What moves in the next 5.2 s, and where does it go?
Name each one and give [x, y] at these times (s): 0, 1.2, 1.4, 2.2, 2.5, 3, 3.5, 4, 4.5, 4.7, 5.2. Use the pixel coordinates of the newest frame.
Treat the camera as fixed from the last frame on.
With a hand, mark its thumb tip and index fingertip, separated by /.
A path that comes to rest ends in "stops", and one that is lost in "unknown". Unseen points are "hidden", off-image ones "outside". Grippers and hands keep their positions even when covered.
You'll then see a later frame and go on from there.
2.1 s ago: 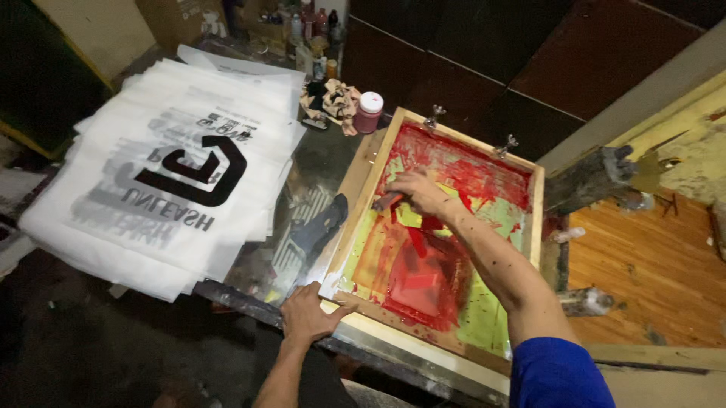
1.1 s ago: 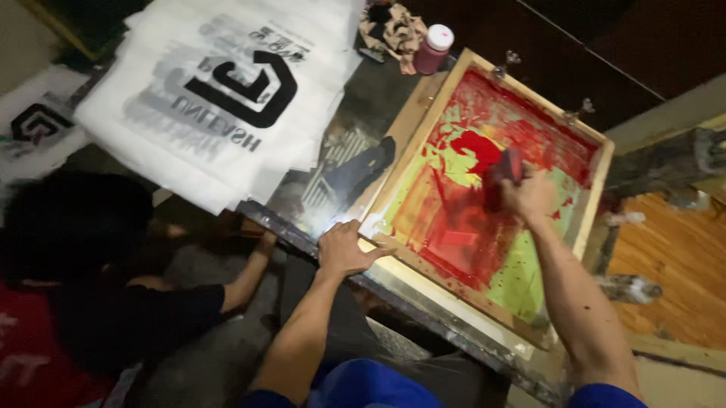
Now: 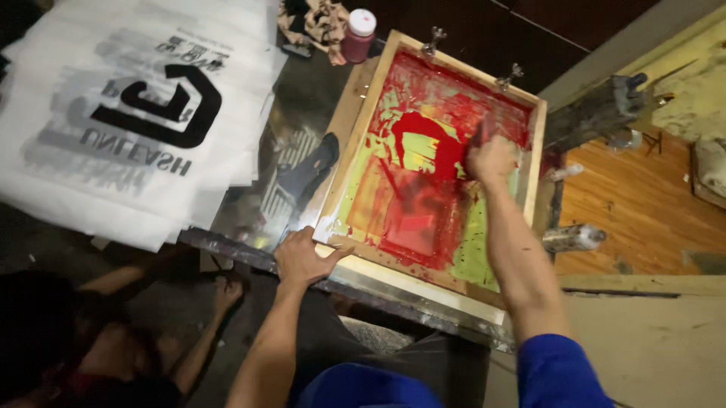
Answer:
small ink-stained squeegee: [481, 138] [417, 104] [446, 133] [395, 110] [425, 149] [393, 151] [397, 143] [476, 135] [414, 136] [463, 123] [415, 95]
right hand: [473, 156]/[496, 151] [416, 128]/[428, 109] [444, 146]/[459, 129] [406, 119]/[389, 108] [435, 155]/[415, 151] [381, 172]/[392, 156] [389, 166]/[397, 155] [482, 155]/[481, 147] [417, 158]/[417, 140] [458, 142]/[463, 135] [426, 112]/[410, 94]

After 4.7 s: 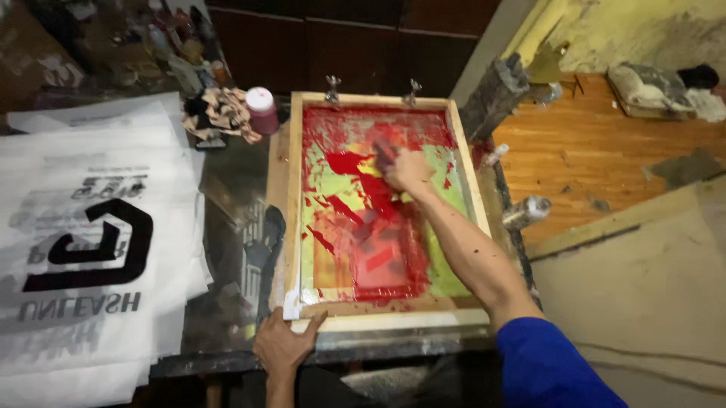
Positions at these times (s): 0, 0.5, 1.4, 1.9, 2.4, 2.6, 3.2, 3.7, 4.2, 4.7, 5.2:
small ink-stained squeegee: [385, 155] [332, 148] [377, 180] [374, 169] [388, 173] [389, 164] [334, 166] [321, 214] [331, 213] [360, 180] [375, 175]
left hand: [323, 322]/[284, 318] [326, 324]/[288, 324] [326, 323]/[287, 324] [327, 325]/[288, 331] [327, 322]/[288, 329] [327, 320]/[287, 329] [326, 330]/[290, 329] [326, 319]/[287, 320] [326, 321]/[287, 325] [327, 320]/[287, 322] [325, 317]/[284, 313]
right hand: [387, 173]/[389, 165] [348, 158]/[327, 148] [378, 201]/[384, 183] [383, 183]/[383, 166] [400, 190]/[395, 169] [387, 171]/[396, 166] [350, 172]/[329, 164] [327, 210]/[316, 218] [323, 238]/[331, 221] [359, 200]/[365, 186] [379, 191]/[384, 172]

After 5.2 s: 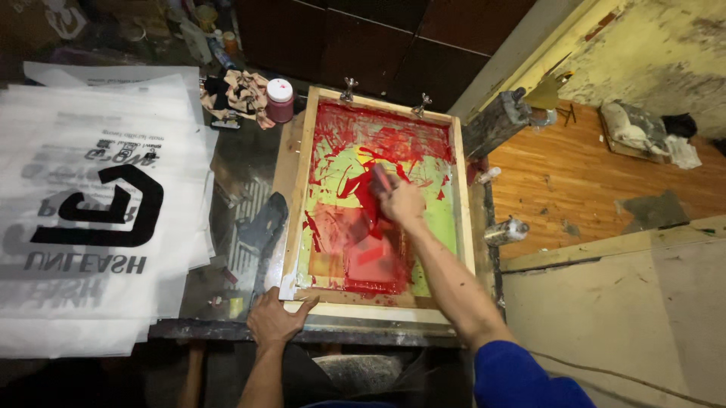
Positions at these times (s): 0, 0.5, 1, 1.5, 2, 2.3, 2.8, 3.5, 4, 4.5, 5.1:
small ink-stained squeegee: [381, 180] [354, 190] [384, 175] [359, 191] [367, 188] [351, 195] [373, 175] [348, 157] [407, 163] [377, 169] [348, 200]
right hand: [383, 196]/[389, 179] [365, 207]/[357, 186] [391, 199]/[388, 175] [372, 198]/[356, 188] [389, 208]/[369, 188] [359, 213]/[358, 191] [390, 193]/[379, 176] [354, 173]/[357, 166] [412, 180]/[417, 178] [374, 181]/[380, 187] [352, 218]/[351, 213]

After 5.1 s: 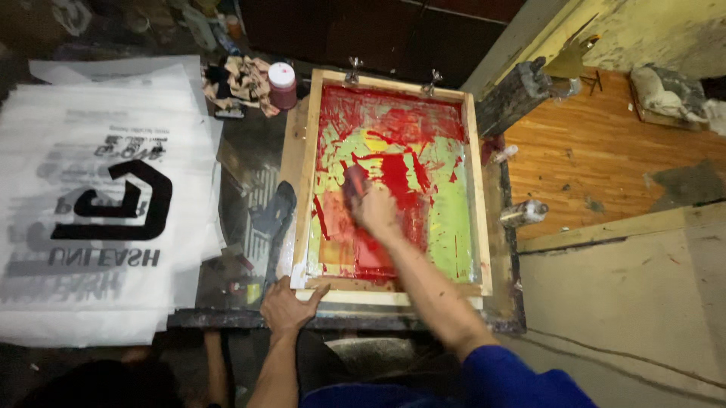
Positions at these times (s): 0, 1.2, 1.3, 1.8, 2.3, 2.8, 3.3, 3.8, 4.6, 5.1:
small ink-stained squeegee: [356, 184] [359, 189] [377, 175] [378, 181] [380, 205] [508, 192] [527, 116] [543, 108] [532, 112] [522, 164]
wooden screen-printing frame with red ink: [392, 179] [392, 179] [392, 179] [392, 179] [392, 179] [417, 154] [426, 125] [442, 123] [433, 124] [422, 141]
white plastic bag with black logo: [111, 204] [111, 204] [111, 204] [111, 204] [111, 204] [111, 204] [184, 205] [383, 230] [391, 233] [393, 238]
left hand: [329, 290]/[292, 288] [329, 290]/[290, 284] [329, 290]/[290, 285] [326, 297]/[292, 293] [325, 293]/[291, 289] [276, 251]/[276, 233] [262, 268]/[254, 279] [374, 272]/[358, 242] [371, 261]/[362, 230] [352, 251]/[337, 232]
right hand: [361, 201]/[360, 196] [369, 208]/[366, 205] [381, 183]/[384, 178] [380, 200]/[383, 187] [390, 217]/[386, 195] [508, 228]/[520, 181] [545, 153]/[555, 113] [553, 158]/[567, 107] [548, 141]/[562, 110] [528, 185]/[546, 156]

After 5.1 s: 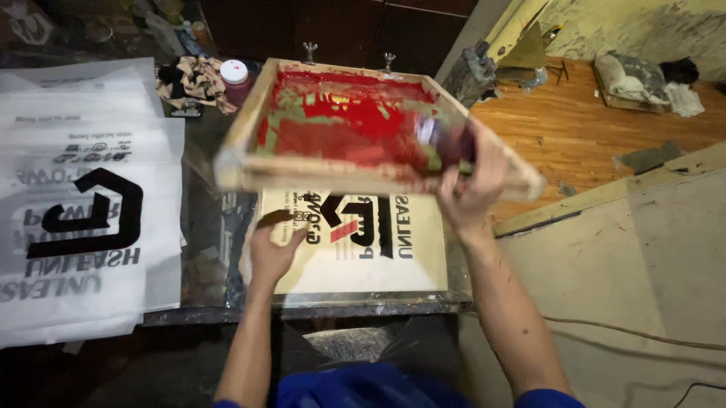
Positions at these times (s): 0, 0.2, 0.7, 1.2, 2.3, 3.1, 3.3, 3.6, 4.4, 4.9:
small ink-stained squeegee: [447, 141] [380, 224] [346, 201] [340, 243] [409, 101] [428, 47] [428, 41] [430, 44] [428, 36] [429, 26]
wooden screen-printing frame with red ink: [361, 127] [351, 161] [348, 168] [348, 168] [359, 117] [382, 107] [382, 102] [383, 101] [382, 97] [387, 88]
white plastic bag with black logo: [349, 227] [349, 227] hidden hidden [322, 237] outside hidden hidden hidden hidden
white plastic bag with black logo: [85, 215] [85, 215] [85, 215] [85, 215] [85, 215] [85, 215] [85, 215] [85, 215] [48, 233] [292, 238]
left hand: [308, 242]/[293, 224] [292, 269]/[271, 253] [293, 282]/[260, 284] [294, 284]/[259, 287] [280, 235]/[270, 225] [261, 236]/[261, 205] [351, 291]/[338, 268] [280, 267]/[264, 247] [143, 266]/[132, 278] [329, 263]/[308, 232]
right hand: [456, 161]/[466, 131] [394, 241]/[391, 220] [365, 232]/[353, 213] [351, 259]/[347, 242] [423, 151]/[418, 97] [445, 98]/[452, 49] [444, 93]/[451, 41] [442, 94]/[452, 39] [441, 90]/[452, 33] [440, 90]/[451, 25]

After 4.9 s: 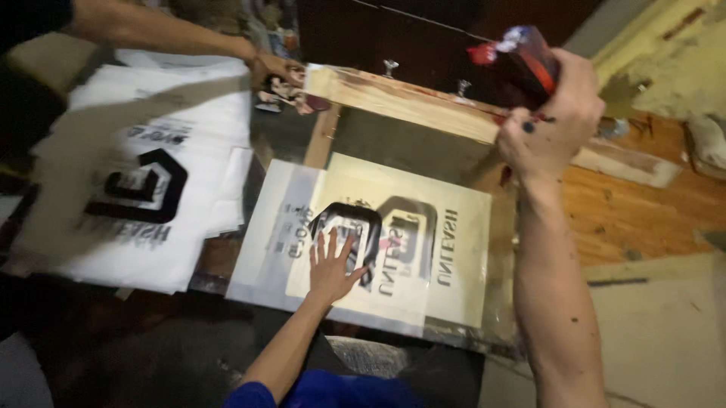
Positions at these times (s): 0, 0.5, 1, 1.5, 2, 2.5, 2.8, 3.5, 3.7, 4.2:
small ink-stained squeegee: [524, 65] [521, 64] [517, 62] [520, 57] [517, 66] [520, 68] [427, 237] [380, 254] [392, 235] [395, 189]
wooden screen-printing frame with red ink: [465, 116] [455, 112] [454, 114] [459, 112] [454, 112] [452, 115] [415, 170] [404, 183] stops
white plastic bag with black logo: [338, 241] [377, 231] [393, 237] [396, 238] [395, 237] [398, 238] [386, 279] hidden hidden hidden
left hand: [370, 272]/[355, 238] [387, 268]/[364, 241] [411, 280]/[382, 248] [404, 284]/[377, 251] [404, 287]/[377, 254] [397, 276]/[374, 247] [335, 252]/[313, 234] [331, 280]/[303, 279] stops
right hand: [523, 126]/[547, 66] [519, 125]/[545, 65] [518, 125]/[543, 62] [520, 114]/[548, 58] [518, 121]/[546, 58] [516, 128]/[553, 61] [439, 257]/[441, 232] [397, 281]/[391, 251] [396, 251]/[397, 223] [408, 197]/[402, 179]

